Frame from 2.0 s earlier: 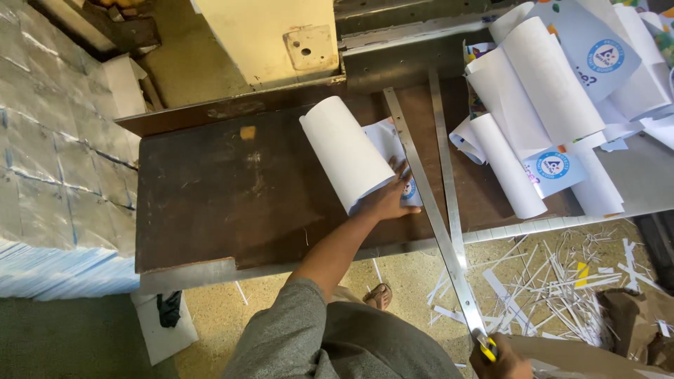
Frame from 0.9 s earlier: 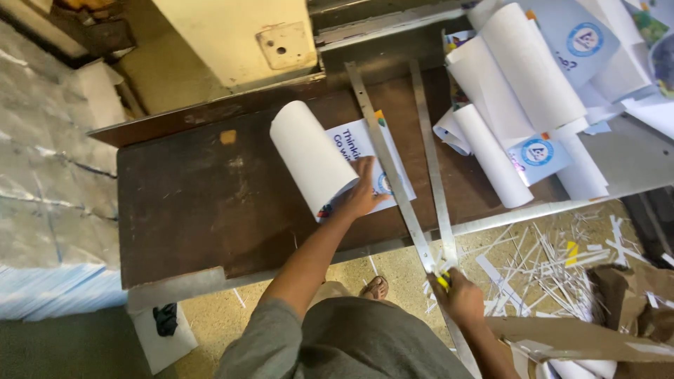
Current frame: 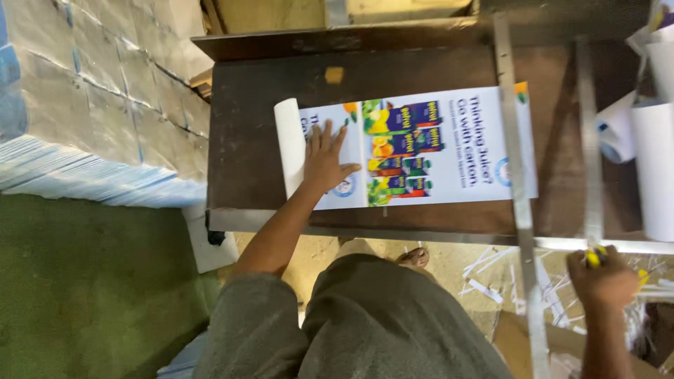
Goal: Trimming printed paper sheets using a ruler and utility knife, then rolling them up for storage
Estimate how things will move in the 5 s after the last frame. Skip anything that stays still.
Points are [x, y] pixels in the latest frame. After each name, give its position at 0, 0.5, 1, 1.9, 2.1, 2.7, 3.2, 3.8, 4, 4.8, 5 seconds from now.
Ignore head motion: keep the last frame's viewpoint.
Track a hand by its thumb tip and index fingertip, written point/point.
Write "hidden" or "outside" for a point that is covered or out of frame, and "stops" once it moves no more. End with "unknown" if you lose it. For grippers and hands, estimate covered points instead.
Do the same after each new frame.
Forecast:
shorter steel ruler: [590, 153] [403, 148] [361, 149] [360, 164] stops
yellow utility knife: [594, 256] [410, 268] [369, 250] [381, 240] stops
left hand: [360, 166]/[344, 127] [350, 180]/[356, 116] [353, 161]/[352, 118] [364, 166]/[353, 111] stops
right hand: [571, 252]/[590, 260] [405, 253]/[423, 242] [363, 249]/[377, 239] [368, 236]/[369, 235] stops

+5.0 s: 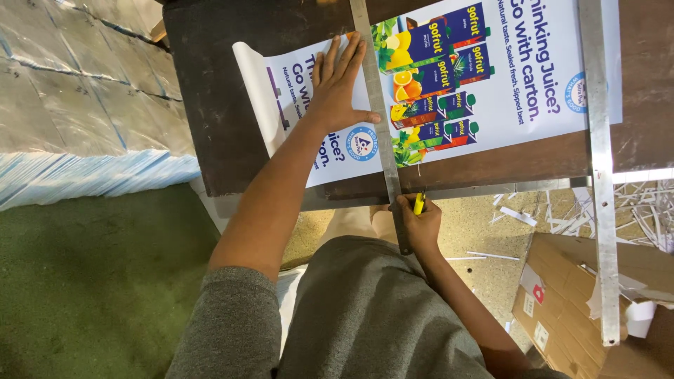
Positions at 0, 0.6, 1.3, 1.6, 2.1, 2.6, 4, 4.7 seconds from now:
yellow utility knife: [419, 203] [419, 203] [417, 204] [417, 204] [417, 203] [423, 197] [378, 51] [406, 199]
left hand: [383, 121]/[362, 43] [384, 120]/[362, 43] [383, 120]/[362, 43] [383, 120]/[362, 43] [383, 120]/[363, 43] [382, 123]/[368, 60] [380, 139]/[365, 56] [379, 142]/[361, 54]
right hand: [400, 198]/[400, 202] [401, 198]/[400, 201] [400, 198]/[400, 201] [400, 198]/[399, 202] [399, 198]/[399, 202] [411, 196]/[423, 207] [380, 68]/[375, 41] [405, 211]/[402, 183]

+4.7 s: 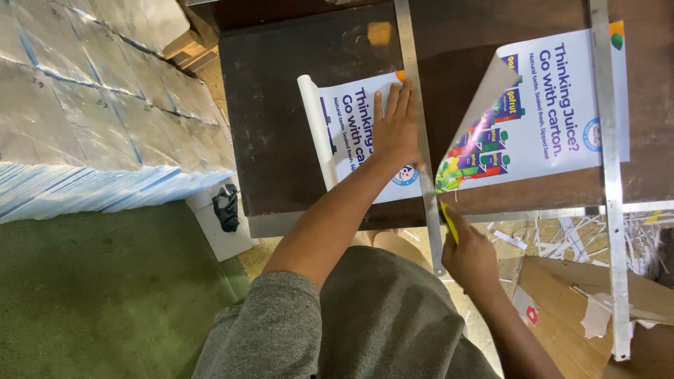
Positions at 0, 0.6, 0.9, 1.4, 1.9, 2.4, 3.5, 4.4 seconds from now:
yellow utility knife: [450, 222] [465, 233] [442, 227] stops
left hand: [421, 169]/[412, 90] [425, 163]/[421, 94] [430, 151]/[421, 95] [429, 147]/[417, 93] [424, 145]/[415, 93] [423, 147]/[415, 92] [422, 146]/[414, 90] [423, 156]/[414, 89]
right hand: [449, 233]/[446, 208] [450, 236]/[458, 226] [422, 231]/[440, 223] [429, 223]/[433, 224] stops

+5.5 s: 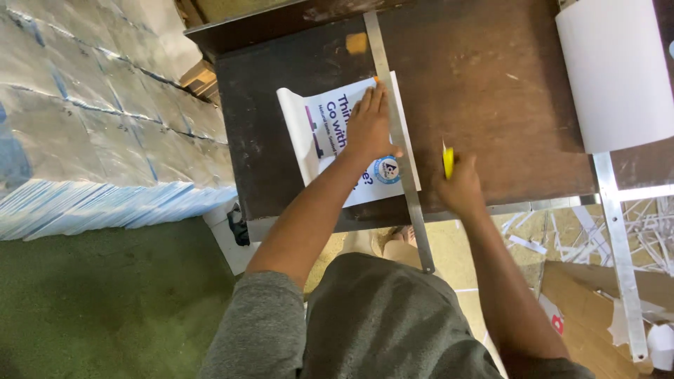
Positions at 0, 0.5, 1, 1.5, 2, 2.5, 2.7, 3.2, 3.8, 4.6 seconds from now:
shorter steel ruler: [400, 142] [400, 142] [400, 142] [400, 142] [400, 142] [400, 142] [400, 142] [400, 142] [432, 127] [438, 149]
yellow utility knife: [448, 161] [403, 80] [405, 89] [413, 149] [428, 220] [431, 204] [459, 257] [440, 227] [463, 228] outside
curled printed juice poster sheet: [345, 144] [345, 144] [345, 144] [345, 144] [345, 144] [345, 144] [345, 144] [339, 146] [320, 147] [337, 161]
thin white paper strip: hidden hidden hidden hidden [403, 131] [404, 131] [428, 199] hidden hidden hidden
left hand: [401, 157]/[385, 93] [407, 162]/[388, 92] [405, 163]/[387, 93] [400, 161]/[385, 91] [399, 162]/[383, 91] [400, 162]/[384, 93] [399, 163]/[383, 91] [395, 163]/[377, 98] [293, 162]/[276, 150] [343, 169]/[329, 140]
right hand: [434, 172]/[454, 162] [408, 94]/[406, 71] [408, 101]/[403, 81] [417, 157]/[411, 137] [432, 230]/[426, 208] [434, 215]/[428, 193] [463, 255]/[459, 244] [431, 231]/[444, 223] [457, 228]/[466, 217] [654, 116]/[658, 136]

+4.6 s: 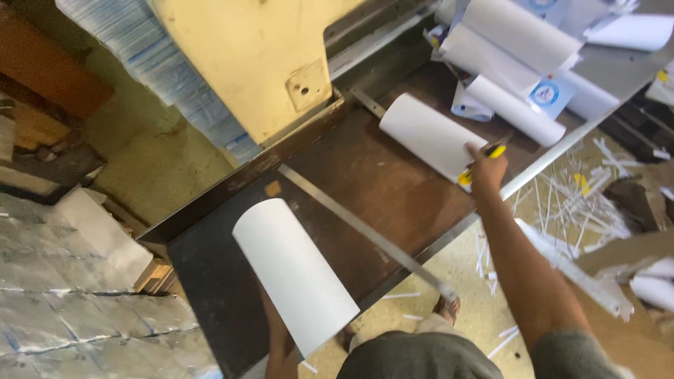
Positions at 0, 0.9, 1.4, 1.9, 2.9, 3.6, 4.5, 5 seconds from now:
long steel ruler with holes: [503, 208] [503, 208] [481, 186] [506, 165] [535, 162] [535, 162] hidden hidden
yellow utility knife: [491, 155] [437, 248] [505, 218] [531, 195] hidden [657, 286] outside outside
curled printed juice poster sheet: [293, 274] [399, 207] [404, 214] [378, 202] outside outside hidden hidden
curled juice poster piece: [434, 139] [412, 169] [401, 169] [412, 170] outside outside hidden hidden
left hand: [299, 276]/[279, 260] [413, 177]/[382, 187] [394, 187]/[376, 188] [376, 199]/[372, 198] outside [564, 172]/[556, 170] unknown
right hand: [467, 147]/[480, 155] [436, 243]/[432, 242] [500, 226]/[507, 217] [526, 198]/[533, 195] [641, 238]/[650, 233] [644, 282]/[652, 285] outside [673, 279]/outside

